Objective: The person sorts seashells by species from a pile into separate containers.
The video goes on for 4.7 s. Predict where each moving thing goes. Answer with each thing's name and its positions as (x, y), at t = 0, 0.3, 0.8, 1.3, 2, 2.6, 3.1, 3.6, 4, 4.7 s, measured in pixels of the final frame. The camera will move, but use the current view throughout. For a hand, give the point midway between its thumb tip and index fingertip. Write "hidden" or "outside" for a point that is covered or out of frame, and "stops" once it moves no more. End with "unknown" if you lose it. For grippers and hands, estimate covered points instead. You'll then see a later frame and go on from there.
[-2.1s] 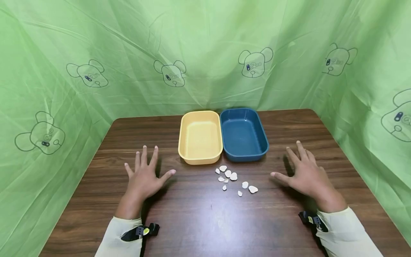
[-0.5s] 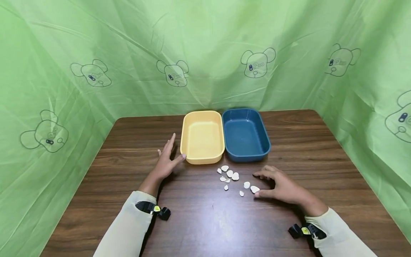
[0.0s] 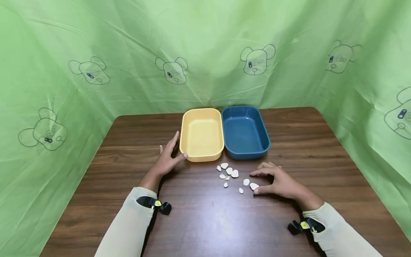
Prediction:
white seashell: (254, 186) (254, 186) (254, 186) (254, 186) (254, 185) (257, 178) (264, 168) (271, 159) (272, 156) (269, 144)
right hand: (251, 185) (252, 186) (252, 189) (253, 190) (253, 189) (255, 182) (261, 171) (270, 161) (271, 158) (268, 146)

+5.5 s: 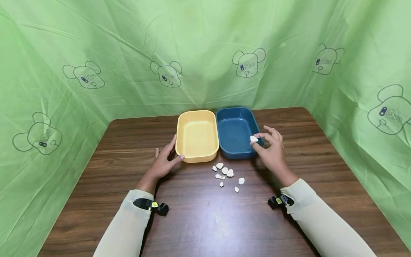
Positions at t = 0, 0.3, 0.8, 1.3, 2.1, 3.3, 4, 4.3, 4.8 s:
white seashell: (254, 138) (246, 149) stops
right hand: (253, 140) (254, 136) (252, 137) (246, 141) (240, 158) (231, 176) stops

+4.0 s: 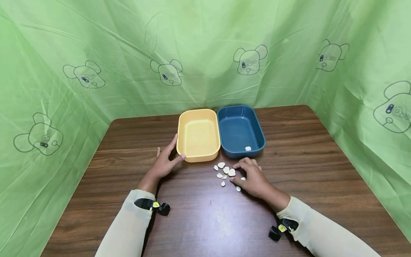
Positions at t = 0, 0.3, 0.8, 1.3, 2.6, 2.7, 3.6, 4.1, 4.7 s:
white seashell: (232, 172) (232, 172) (232, 172) (233, 172) (235, 166) (236, 166) (239, 161) (243, 153) (242, 145)
right hand: (231, 175) (231, 175) (232, 175) (232, 175) (235, 170) (235, 170) (238, 164) (242, 156) (241, 147)

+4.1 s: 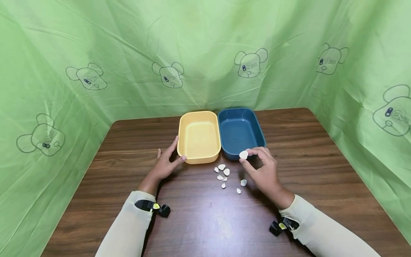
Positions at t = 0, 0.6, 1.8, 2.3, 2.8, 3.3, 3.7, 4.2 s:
white seashell: (243, 155) (242, 147) (241, 152) stops
right hand: (243, 158) (242, 149) (241, 139) (242, 143) (236, 151) (234, 159) (235, 166) (240, 175)

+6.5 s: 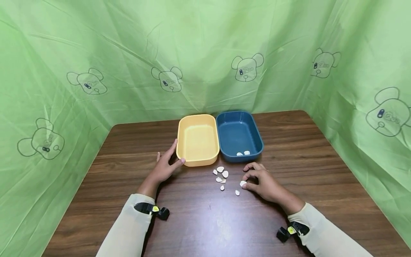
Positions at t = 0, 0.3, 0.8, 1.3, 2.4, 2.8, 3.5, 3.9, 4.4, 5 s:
white seashell: (243, 184) (244, 184) (244, 184) (243, 182) (242, 173) (241, 170) (242, 155) (241, 149) (237, 141) (235, 151)
right hand: (243, 187) (244, 187) (244, 187) (243, 184) (243, 176) (243, 173) (243, 157) (241, 151) (238, 142) (239, 137)

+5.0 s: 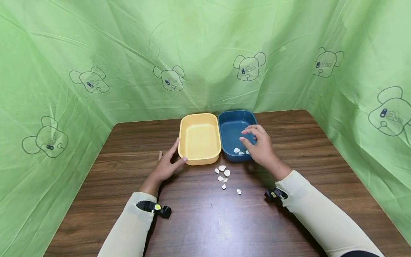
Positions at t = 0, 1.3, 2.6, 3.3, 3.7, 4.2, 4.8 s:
right hand: (241, 136) (231, 157) (229, 178) (228, 177) stops

